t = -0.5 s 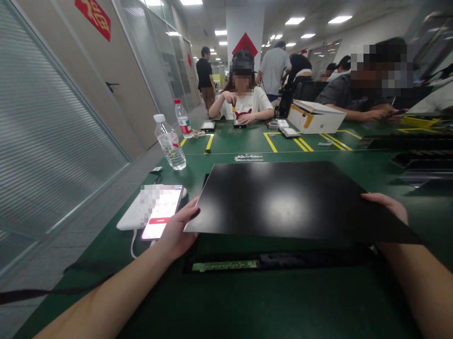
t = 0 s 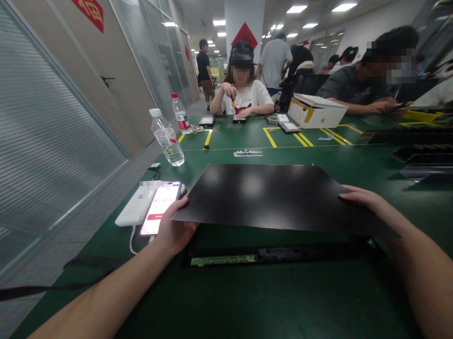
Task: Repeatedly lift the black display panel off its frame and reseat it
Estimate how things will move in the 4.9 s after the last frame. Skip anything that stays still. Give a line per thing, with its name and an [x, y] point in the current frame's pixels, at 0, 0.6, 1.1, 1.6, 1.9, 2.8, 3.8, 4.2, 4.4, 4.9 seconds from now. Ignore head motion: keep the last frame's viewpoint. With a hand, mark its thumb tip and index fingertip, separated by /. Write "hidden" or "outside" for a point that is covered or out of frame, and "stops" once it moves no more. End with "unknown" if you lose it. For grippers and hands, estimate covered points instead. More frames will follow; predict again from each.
black display panel: [273, 196] [255, 191] [259, 193] [261, 199] [264, 199] [264, 201] stops
left hand: [191, 200]/[197, 186] [186, 196]/[193, 185] [190, 199]/[199, 183] [194, 208]/[195, 195] [200, 209]/[201, 194] [208, 211]/[206, 196] [207, 206]/[209, 190] stops
right hand: [337, 198]/[333, 189] [341, 191]/[334, 180] [336, 191]/[334, 184] [335, 191]/[333, 186] [338, 191]/[337, 187] [335, 195]/[334, 196] [337, 195]/[334, 195] [336, 199]/[333, 199] stops

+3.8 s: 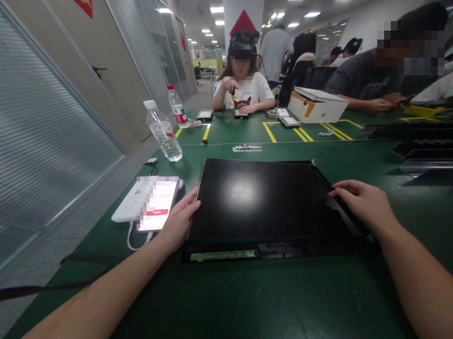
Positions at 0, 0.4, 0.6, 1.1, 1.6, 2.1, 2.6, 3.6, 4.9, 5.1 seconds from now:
left hand: [206, 202]/[208, 185] [208, 202]/[209, 187] [208, 203]/[209, 188] [208, 204]/[208, 189] [209, 203]/[207, 188] [210, 203]/[207, 188] [209, 202]/[207, 188] [206, 207]/[207, 195] [205, 210]/[208, 199] [204, 210]/[207, 199]

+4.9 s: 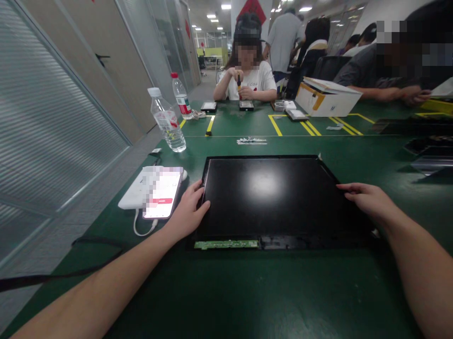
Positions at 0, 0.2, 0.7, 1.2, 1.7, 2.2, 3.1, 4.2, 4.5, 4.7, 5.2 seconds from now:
left hand: [208, 201]/[211, 191] [208, 201]/[211, 191] [208, 202]/[210, 191] [214, 217]/[219, 198] [210, 235]/[227, 215] [210, 233]/[231, 222] [202, 204]/[208, 197] [199, 202]/[201, 185] stops

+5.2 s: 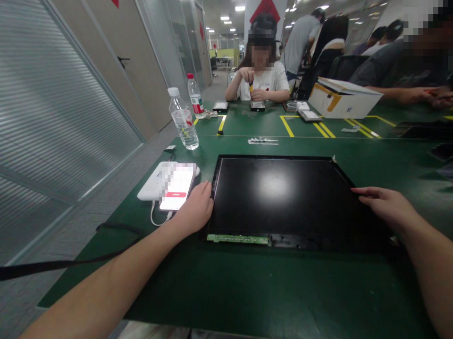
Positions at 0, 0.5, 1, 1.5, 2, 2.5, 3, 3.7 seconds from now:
left hand: [211, 198]/[212, 185] [211, 198]/[214, 184] [212, 197]/[219, 191] [215, 190]/[216, 176] [218, 196]/[215, 179] [220, 196]/[209, 176] [223, 199]/[214, 177] [226, 200]/[223, 177]

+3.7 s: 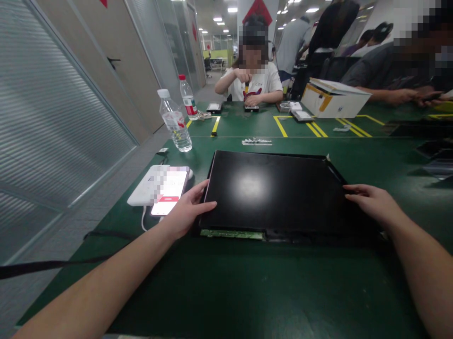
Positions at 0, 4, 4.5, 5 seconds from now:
black display panel: [275, 191] hidden hidden [395, 170]
left hand: [220, 203]/[216, 179] [229, 246]/[240, 214] stops

